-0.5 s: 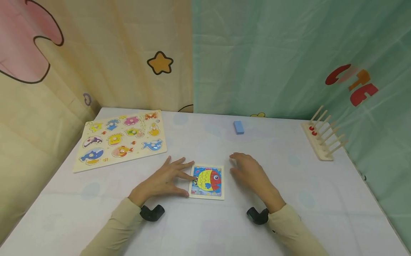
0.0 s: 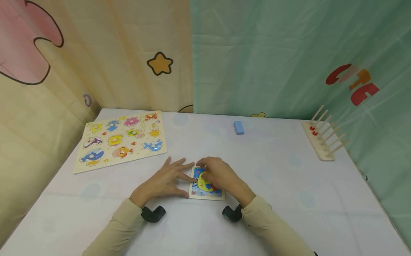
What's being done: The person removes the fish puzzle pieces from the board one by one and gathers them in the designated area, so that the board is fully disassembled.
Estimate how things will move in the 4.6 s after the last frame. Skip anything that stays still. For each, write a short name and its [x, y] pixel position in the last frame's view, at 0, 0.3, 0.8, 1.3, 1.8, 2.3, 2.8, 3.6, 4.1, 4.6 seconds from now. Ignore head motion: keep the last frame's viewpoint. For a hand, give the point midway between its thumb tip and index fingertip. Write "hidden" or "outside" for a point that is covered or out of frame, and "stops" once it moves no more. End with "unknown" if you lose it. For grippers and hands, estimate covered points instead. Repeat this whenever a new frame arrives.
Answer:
blue corner puzzle piece: [198, 171] [198, 171] [197, 172] [197, 172] [198, 171] [199, 170] [215, 173] [235, 173] stops
right hand: [198, 172] [198, 172] [198, 173] [197, 173] [196, 172] [194, 170] [214, 170] [233, 170] stops

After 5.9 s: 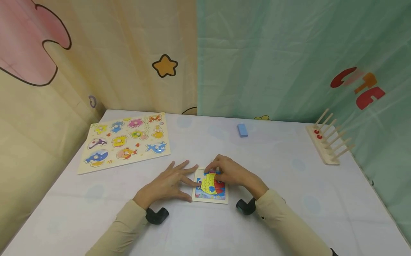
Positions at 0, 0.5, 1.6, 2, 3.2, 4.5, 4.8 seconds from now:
blue and yellow edge puzzle piece: [210, 175] [211, 173] [219, 175] [234, 175] [249, 176] hidden [250, 176]
right hand: [209, 176] [208, 176] [219, 174] [236, 174] [252, 175] [215, 171] [214, 171]

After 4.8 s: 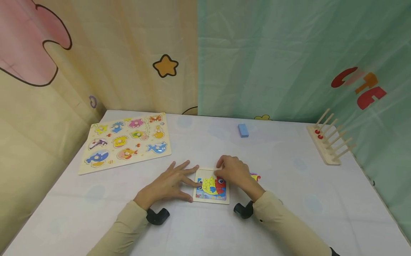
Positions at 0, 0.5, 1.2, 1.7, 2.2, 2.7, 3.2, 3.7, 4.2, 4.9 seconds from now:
fish-eye corner puzzle piece: [221, 178] [220, 179] [221, 177] [220, 174] [246, 177] [263, 177] stops
right hand: [215, 172] [215, 171] [216, 172] [217, 175] [246, 176] [263, 176] [264, 177] [257, 172] [213, 179] [203, 185]

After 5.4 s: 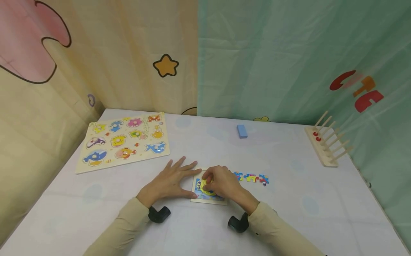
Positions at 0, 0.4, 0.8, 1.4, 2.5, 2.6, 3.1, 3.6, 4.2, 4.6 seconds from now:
fish-tail puzzle piece: [199, 184] [200, 185] [201, 181] [221, 184] [238, 188] [238, 188] [238, 188] hidden hidden hidden
right hand: [201, 186] [201, 188] [199, 183] [220, 183] [240, 188] [240, 189] [240, 189] [224, 184] [209, 185] [210, 185]

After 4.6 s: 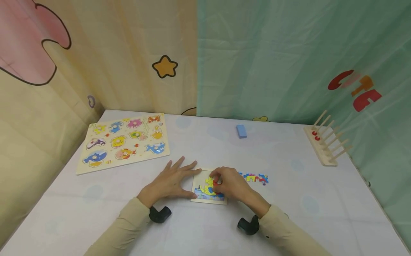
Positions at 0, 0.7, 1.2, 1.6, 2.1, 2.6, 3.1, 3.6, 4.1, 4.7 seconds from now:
yellow fish-body puzzle piece: [209, 185] [210, 184] [210, 185] [210, 185] [223, 184] [244, 187] [251, 188] [250, 188] [250, 188] hidden
right hand: [209, 185] [209, 184] [209, 186] [208, 187] [223, 184] [246, 186] [254, 188] [253, 188] [253, 188] [234, 184]

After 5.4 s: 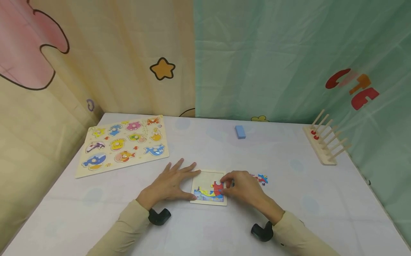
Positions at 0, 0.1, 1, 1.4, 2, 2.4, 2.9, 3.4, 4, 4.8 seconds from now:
red fish-mouth puzzle piece: [218, 187] [218, 187] [218, 189] [218, 189] [223, 187] [240, 189] [261, 190] stops
right hand: [220, 189] [220, 189] [219, 193] [217, 192] [224, 187] [240, 189] [262, 190] [264, 190] stops

